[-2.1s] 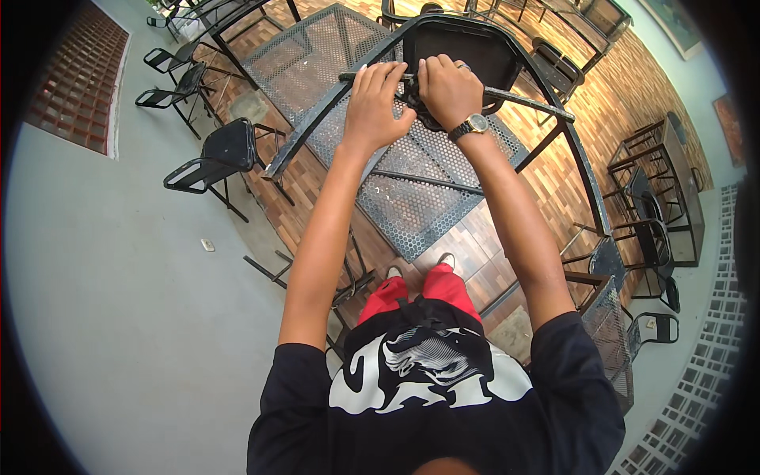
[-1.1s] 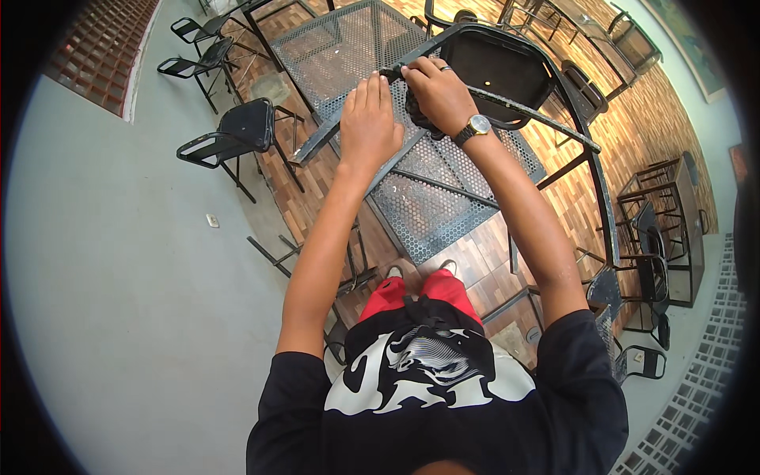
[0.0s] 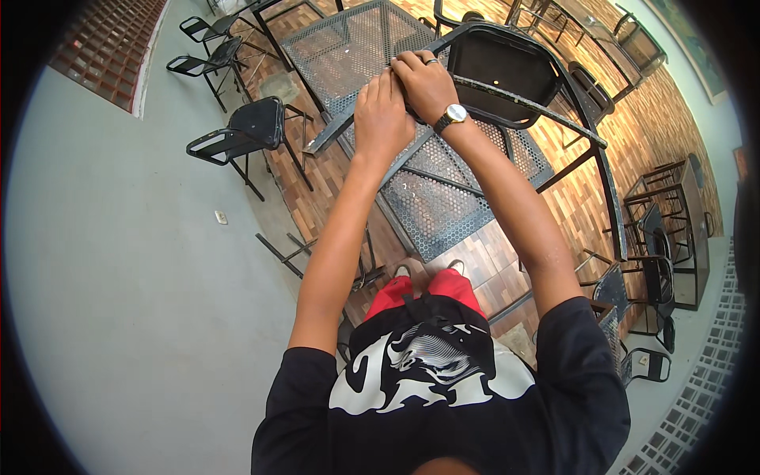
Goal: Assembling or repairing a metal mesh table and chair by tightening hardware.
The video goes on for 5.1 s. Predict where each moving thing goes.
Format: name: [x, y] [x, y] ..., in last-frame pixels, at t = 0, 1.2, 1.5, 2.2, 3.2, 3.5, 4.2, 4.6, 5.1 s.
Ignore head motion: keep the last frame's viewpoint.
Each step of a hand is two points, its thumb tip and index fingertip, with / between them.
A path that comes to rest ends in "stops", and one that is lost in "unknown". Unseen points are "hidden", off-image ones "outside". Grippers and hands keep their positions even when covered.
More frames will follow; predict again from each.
black metal chair: [489, 95] [492, 97] [492, 101] [498, 97] [519, 103] [520, 103] [516, 109] [507, 96] [500, 83]
dark striped cloth: [411, 95] [400, 88] [405, 88] [438, 108] [525, 150] [525, 156] [509, 145] [530, 167] [546, 145]
left hand: [403, 111]/[394, 74] [393, 105]/[385, 72] [394, 102]/[385, 72] [404, 90]/[409, 59] [499, 137]/[488, 121] [474, 123]/[496, 121] [486, 140]/[502, 116] [504, 152]/[512, 126] [528, 145]/[522, 120]
right hand: [402, 76]/[397, 63] [399, 72]/[404, 68] [410, 78]/[398, 61] [418, 80]/[435, 72] [512, 119]/[523, 118] [522, 119]/[529, 115] [506, 161]/[516, 138] [521, 175]/[533, 142] [542, 157]/[551, 137]

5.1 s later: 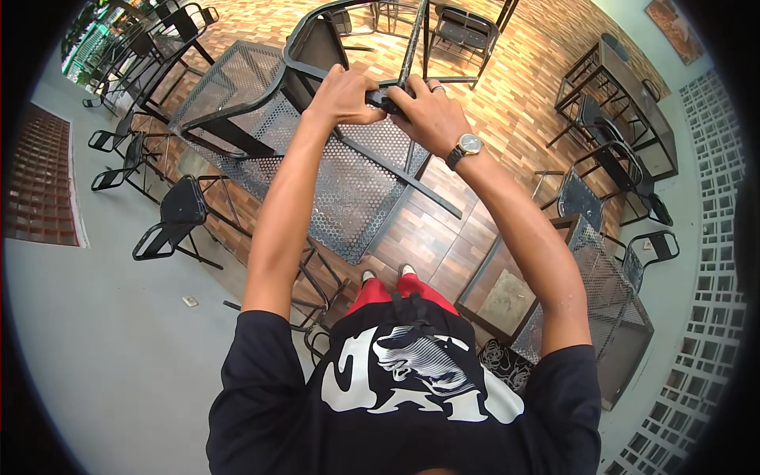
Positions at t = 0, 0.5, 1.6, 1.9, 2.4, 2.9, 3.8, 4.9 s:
black metal chair: [323, 74] [297, 111] [302, 84] [307, 87] [308, 88] [314, 86] stops
dark striped cloth: [394, 102] [398, 74] [483, 64] [460, 71] [457, 72] [465, 71] [469, 71] [443, 75]
left hand: [382, 112]/[371, 91] [380, 93]/[358, 79] [441, 64]/[431, 37] [445, 56]/[430, 63] [434, 54]/[420, 64] [431, 53]/[419, 64] [430, 65]/[416, 60] [422, 66]/[413, 57]
right hand: [397, 116]/[395, 92] [396, 86]/[388, 62] [483, 36]/[486, 31] [449, 46]/[458, 49] [454, 45]/[461, 50] [457, 48]/[468, 53] [454, 67]/[461, 51] [426, 43]/[437, 52]

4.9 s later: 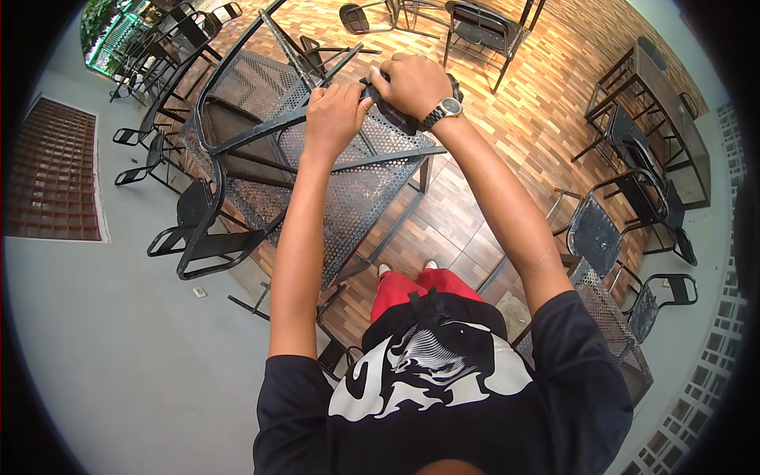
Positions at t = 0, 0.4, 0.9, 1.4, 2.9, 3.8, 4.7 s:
black metal chair: [252, 137] [251, 138] [245, 143] [252, 149] [248, 156] stops
dark striped cloth: [399, 107] [412, 99] [399, 102] [374, 105] [374, 111] [385, 114] [406, 102]
left hand: [372, 99]/[363, 89] [375, 98]/[362, 89] [342, 115]/[323, 79] [360, 116]/[333, 75] [341, 100]/[334, 73] [331, 109]/[330, 73] [342, 112]/[330, 70]
right hand: [374, 72]/[394, 78] [396, 70]/[415, 72] [381, 82]/[396, 76] [358, 77]/[376, 76] [356, 101]/[358, 87] [345, 85]/[358, 80] [374, 68]/[394, 69]

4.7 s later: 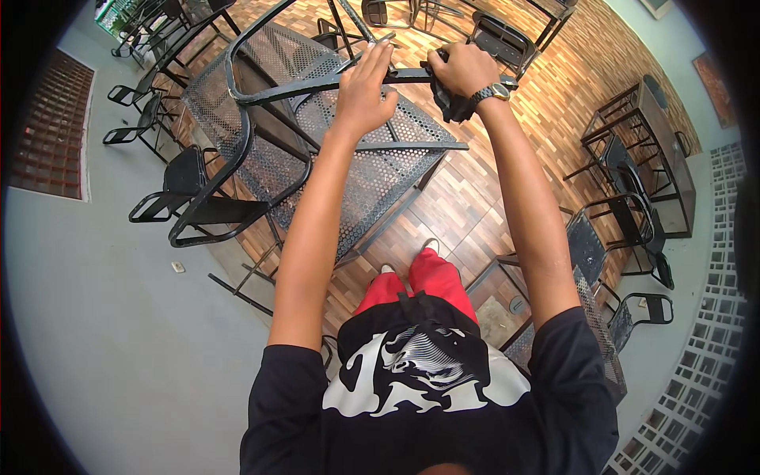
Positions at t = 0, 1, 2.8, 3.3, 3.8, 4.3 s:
black metal chair: [285, 113] [283, 113] [274, 113] [272, 103] stops
dark striped cloth: [452, 93] [452, 91] [339, 85] [353, 99] [343, 96] [338, 96]
left hand: [390, 88]/[390, 45] [385, 85]/[387, 43] [331, 90]/[319, 82] [327, 83]/[319, 86] [321, 78]/[315, 86] [314, 79]/[312, 87]
right hand: [431, 54]/[445, 60] [444, 51]/[457, 56] [328, 84]/[342, 62] [328, 53]/[351, 52] [328, 77]/[354, 74] [329, 81]/[342, 75]

